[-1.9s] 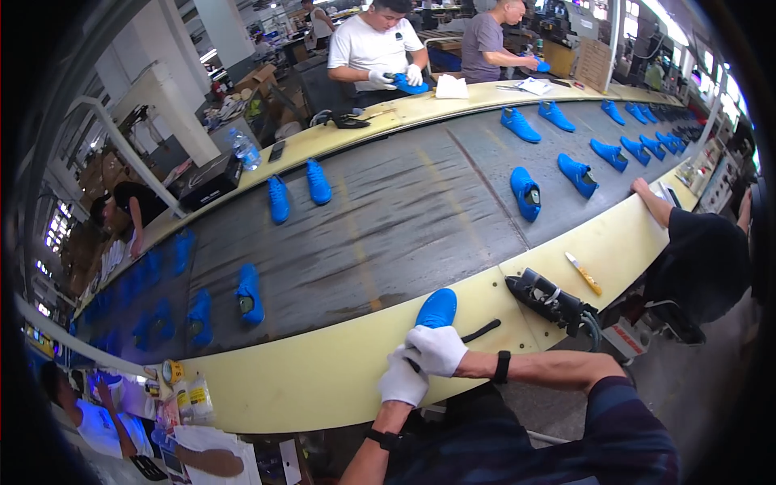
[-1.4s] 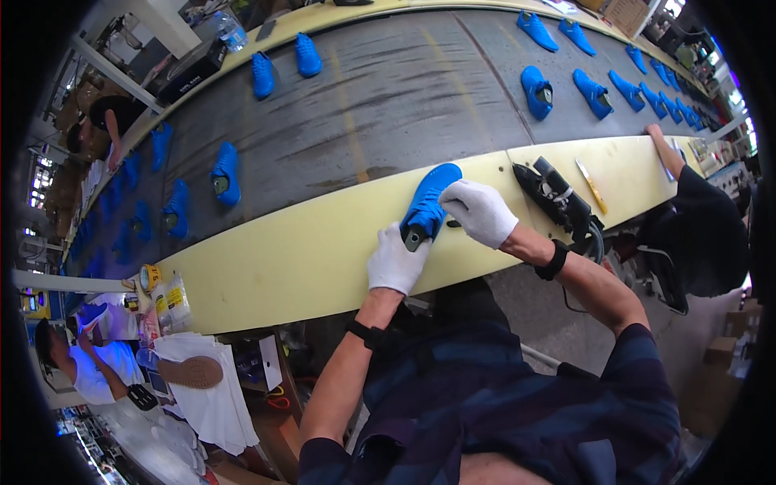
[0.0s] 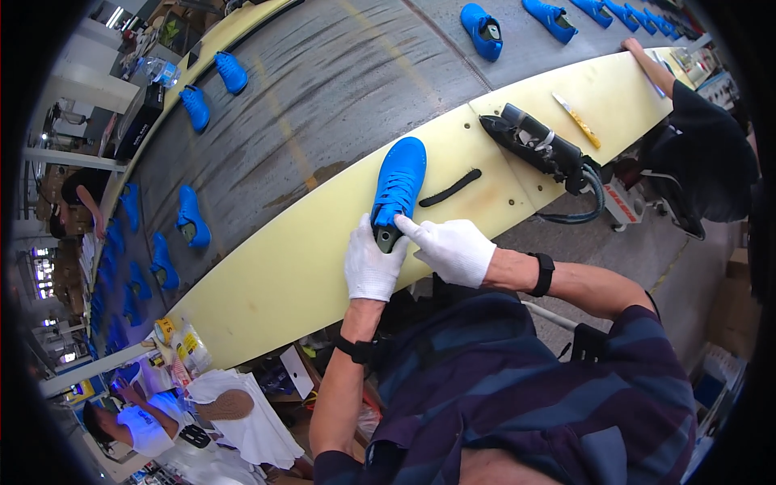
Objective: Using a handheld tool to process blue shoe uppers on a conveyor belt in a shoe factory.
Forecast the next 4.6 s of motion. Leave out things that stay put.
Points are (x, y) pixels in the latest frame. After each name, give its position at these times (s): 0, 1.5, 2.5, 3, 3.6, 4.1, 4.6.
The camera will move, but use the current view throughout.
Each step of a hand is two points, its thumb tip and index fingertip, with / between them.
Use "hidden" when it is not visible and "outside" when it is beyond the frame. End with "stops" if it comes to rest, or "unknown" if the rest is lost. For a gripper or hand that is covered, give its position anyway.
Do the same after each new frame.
blue lace-up shoe: (398, 192) (403, 193) (393, 220) (381, 221) (397, 187) (389, 183) (381, 182)
black handheld iron: (533, 143) (533, 143) (533, 143) (533, 143) (519, 146) (522, 145) (411, 204)
left hand: (405, 238)/(365, 215) (391, 231)/(378, 210) (357, 238)/(401, 237) (347, 239)/(400, 229) (360, 209)/(395, 208) (397, 224)/(363, 202) (377, 221)/(376, 214)
right hand: (425, 255)/(403, 219) (414, 233)/(409, 224) (429, 249)/(413, 232) (444, 272)/(433, 265) (481, 119)/(489, 107) (489, 128)/(498, 125) (391, 230)/(400, 203)

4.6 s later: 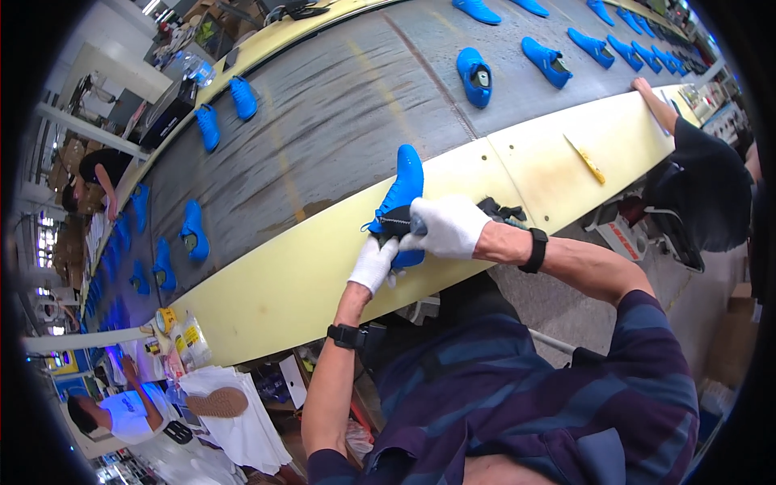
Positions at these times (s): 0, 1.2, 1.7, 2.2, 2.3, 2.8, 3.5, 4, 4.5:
black handheld iron: (430, 223) (466, 191) (443, 210) (453, 229) (440, 225) (462, 212) (448, 204) (447, 196) (540, 167)
left hand: (396, 237)/(395, 232) (402, 243)/(389, 238) (398, 237)/(392, 235) (391, 236)/(391, 232) (390, 237)/(390, 234) (391, 237)/(391, 231) (392, 242)/(391, 239) (399, 246)/(396, 245) (404, 250)/(399, 251)
right hand: (411, 243)/(421, 220) (438, 196)/(458, 188) (416, 225)/(430, 212) (429, 254)/(450, 237) (413, 248)/(433, 232) (435, 228)/(457, 215) (420, 220)/(441, 205) (422, 213)/(441, 198) (467, 166)/(478, 141)

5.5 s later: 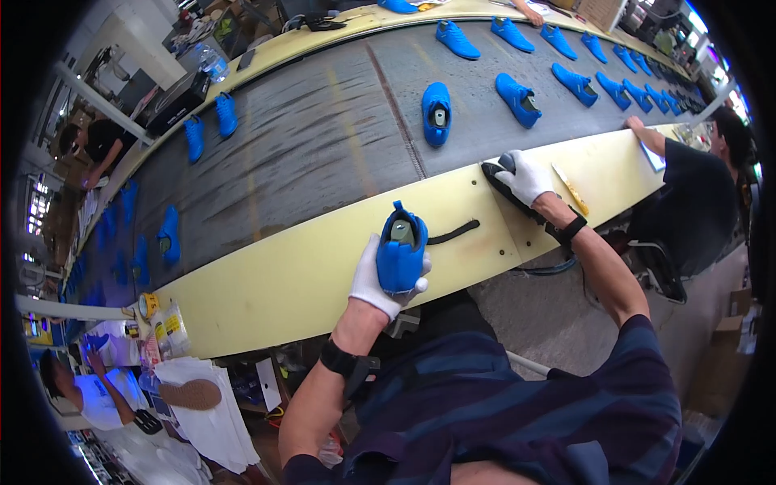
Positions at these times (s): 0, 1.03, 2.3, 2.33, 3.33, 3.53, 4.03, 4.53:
blue lace-up shoe: (401, 249) (393, 257) (231, 202) stops
blue lace-up shoe: (436, 114) (436, 114) (436, 114) (436, 114) (436, 114) (436, 114) (360, 148) (356, 239)
left hand: (373, 233)/(414, 234) (367, 260)/(397, 259) (365, 253)/(352, 231) (366, 253)/(353, 230) (358, 248)/(346, 225) (356, 249)/(344, 225) (356, 250)/(343, 227) (384, 274)/(348, 245)
right hand: (497, 171)/(509, 164) (501, 189)/(515, 185) (308, 184)/(314, 168) (300, 179)/(309, 163) (394, 133)/(402, 137) (414, 118)/(427, 125) (380, 154)/(388, 157) (395, 274)/(384, 258)

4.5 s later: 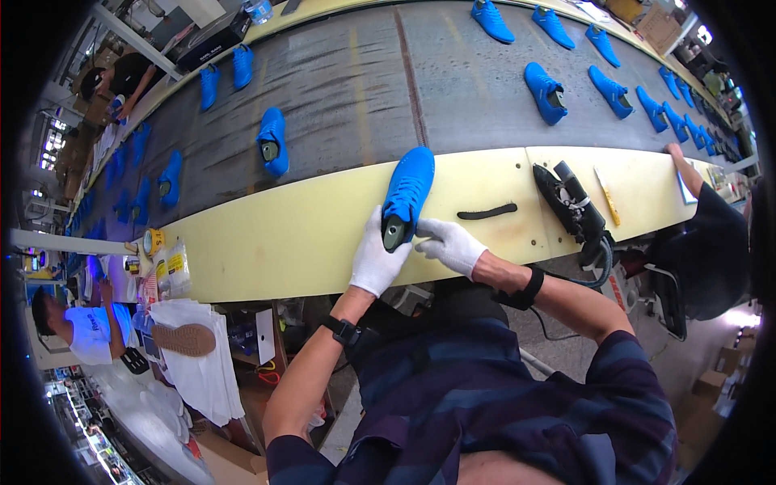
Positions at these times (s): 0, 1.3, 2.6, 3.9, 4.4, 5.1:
blue lace-up shoe: (406, 196) (436, 187) (430, 186) (432, 190) (435, 185) (443, 193)
left hand: (411, 240)/(378, 203) (420, 232)/(399, 208) (431, 227)/(403, 212) (431, 227)/(400, 209) (425, 231)/(403, 210) (436, 243)/(408, 202)
right hand: (424, 243)/(414, 224) (421, 219)/(426, 213) (431, 221)/(435, 206) (453, 202)/(455, 194) (426, 224)/(423, 214) (555, 174)/(563, 157)

